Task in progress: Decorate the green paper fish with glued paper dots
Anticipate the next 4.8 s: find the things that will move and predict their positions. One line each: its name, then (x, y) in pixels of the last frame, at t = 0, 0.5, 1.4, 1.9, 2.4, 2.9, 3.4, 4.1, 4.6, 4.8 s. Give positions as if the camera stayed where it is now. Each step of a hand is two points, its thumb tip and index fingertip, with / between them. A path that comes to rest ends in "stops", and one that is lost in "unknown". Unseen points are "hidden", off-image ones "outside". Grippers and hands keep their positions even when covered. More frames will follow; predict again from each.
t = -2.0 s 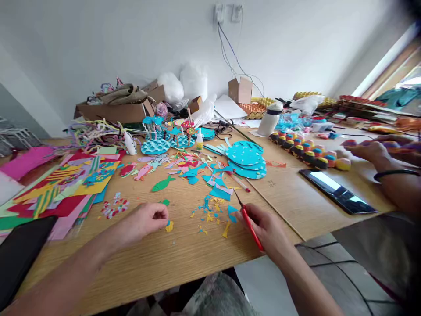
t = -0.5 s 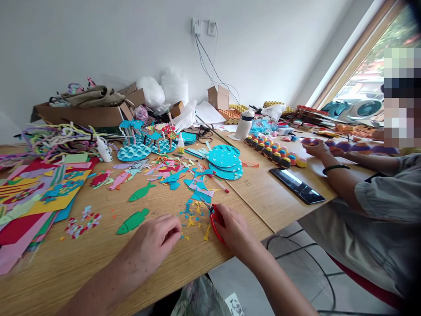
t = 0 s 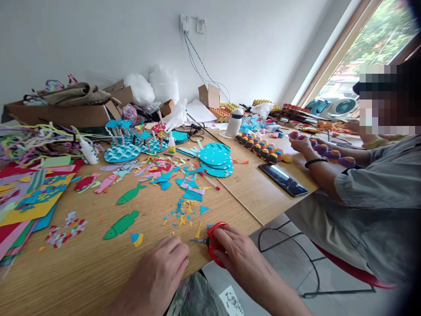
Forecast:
red-handled scissors: (212, 242) (226, 260) (228, 234) (201, 225) (186, 246) (177, 244) (177, 245) (181, 246) (184, 246) (187, 245)
small blue paper scrap: (206, 241) (220, 244) (204, 237) (181, 225) (165, 212) (162, 212) (163, 213) (164, 215) (166, 214) (166, 213)
left hand: (181, 255)/(187, 267) (183, 260)/(189, 270) (203, 238)/(205, 236) (182, 225)/(181, 230) (168, 214)/(164, 213) (165, 213)/(162, 214) (167, 215)/(165, 215) (166, 215)/(165, 216) (167, 211)/(165, 213) (167, 209)/(164, 212)
right hand: (213, 246)/(217, 254) (230, 257)/(223, 264) (208, 232)/(216, 223) (182, 227)/(192, 220) (175, 240)/(181, 243) (169, 238)/(177, 244) (169, 237)/(178, 243) (176, 241)/(185, 248) (175, 241)/(188, 249) (178, 241)/(190, 250)

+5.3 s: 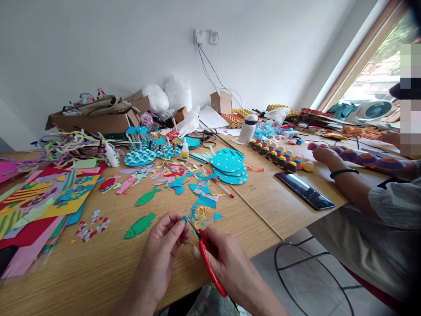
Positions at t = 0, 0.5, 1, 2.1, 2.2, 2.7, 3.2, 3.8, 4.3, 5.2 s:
small blue paper scrap: (184, 219) (185, 222) (186, 222) (186, 225) (187, 225) (189, 224) (186, 226) (187, 228) stops
left hand: (186, 222)/(183, 221) (187, 225)/(184, 224) (188, 224)/(186, 225) (187, 226)/(186, 226) (188, 227)/(187, 227) (191, 226)/(189, 226) (189, 223)/(187, 225) (190, 229)/(187, 228) stops
right hand: (195, 249)/(206, 256) (193, 249)/(202, 256) (194, 252)/(206, 258) (196, 253)/(206, 259) (195, 252)/(205, 258) (195, 252)/(208, 258) (199, 246)/(211, 255) (195, 253)/(206, 257) (198, 253)/(209, 258) (197, 257)/(215, 262)

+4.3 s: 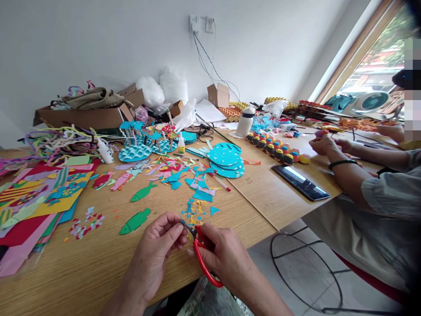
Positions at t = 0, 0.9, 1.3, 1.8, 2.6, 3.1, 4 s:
right hand: (194, 247)/(205, 251) (193, 251)/(211, 255) (195, 249)/(211, 250) (192, 254)/(206, 254) (194, 251)/(207, 255) (192, 252)/(207, 257) (193, 255)/(211, 259)

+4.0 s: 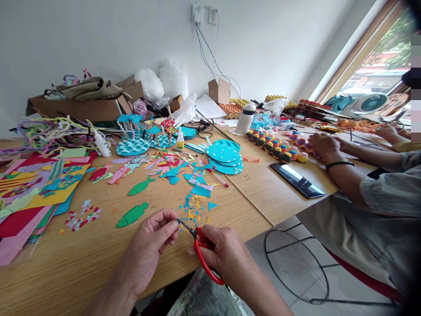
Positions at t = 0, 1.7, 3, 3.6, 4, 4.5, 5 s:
red-handled scissors: (202, 249) (195, 216) (192, 248) (191, 245) (192, 246) (193, 247) (194, 250)
right hand: (190, 249)/(208, 253) (182, 220)/(188, 217) (182, 241)/(192, 244) (183, 237)/(192, 243) (186, 237)/(194, 246) (183, 242)/(197, 248) (183, 245)/(199, 252)

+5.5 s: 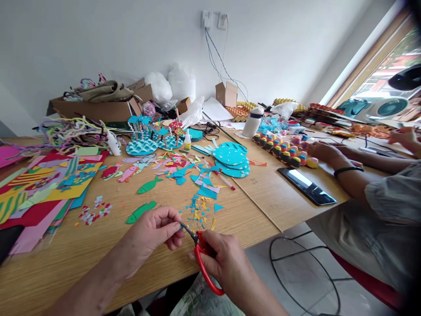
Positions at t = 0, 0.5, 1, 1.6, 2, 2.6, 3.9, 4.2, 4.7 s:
red-handled scissors: (202, 255) (206, 245) (218, 228) (231, 206) (216, 206) (219, 209) (222, 210) (218, 217) (218, 220)
small blue paper scrap: (182, 224) (179, 220) (152, 224) stops
triangular blue paper scrap: (218, 208) (218, 208) (218, 208) (218, 208) hidden hidden (207, 219) (205, 225) (204, 230)
left hand: (186, 224)/(182, 228) (182, 222)/(177, 223) (151, 220)/(150, 223) (154, 215)/(154, 224) (198, 224)/(201, 234) (204, 240)/(208, 248) (202, 222)/(210, 210) (201, 223)/(202, 223) (198, 229)/(198, 230)
right hand: (192, 253)/(207, 259) (198, 243)/(209, 248) (211, 222)/(217, 225) (230, 204)/(227, 203) (217, 204)/(216, 204) (218, 205)/(217, 207) (204, 213)/(210, 210) (199, 222)/(206, 218) (200, 219)/(206, 220)

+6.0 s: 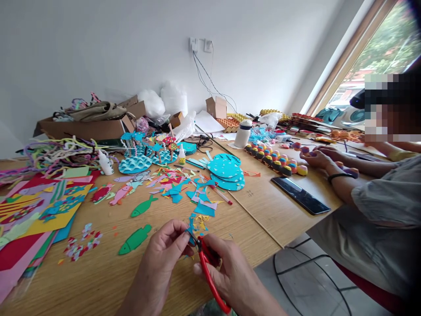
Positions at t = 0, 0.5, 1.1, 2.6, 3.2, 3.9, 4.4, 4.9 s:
left hand: (196, 232)/(194, 235) (196, 234)/(193, 237) (195, 231)/(193, 235) (196, 237)/(194, 237) (195, 237)/(191, 239) (194, 238)/(192, 239) (193, 242)/(191, 241) (191, 238)/(189, 236)
right hand: (188, 266)/(209, 266) (194, 262)/(212, 267) (196, 260)/(215, 265) (201, 263)/(218, 267) (199, 266)/(218, 270) stops

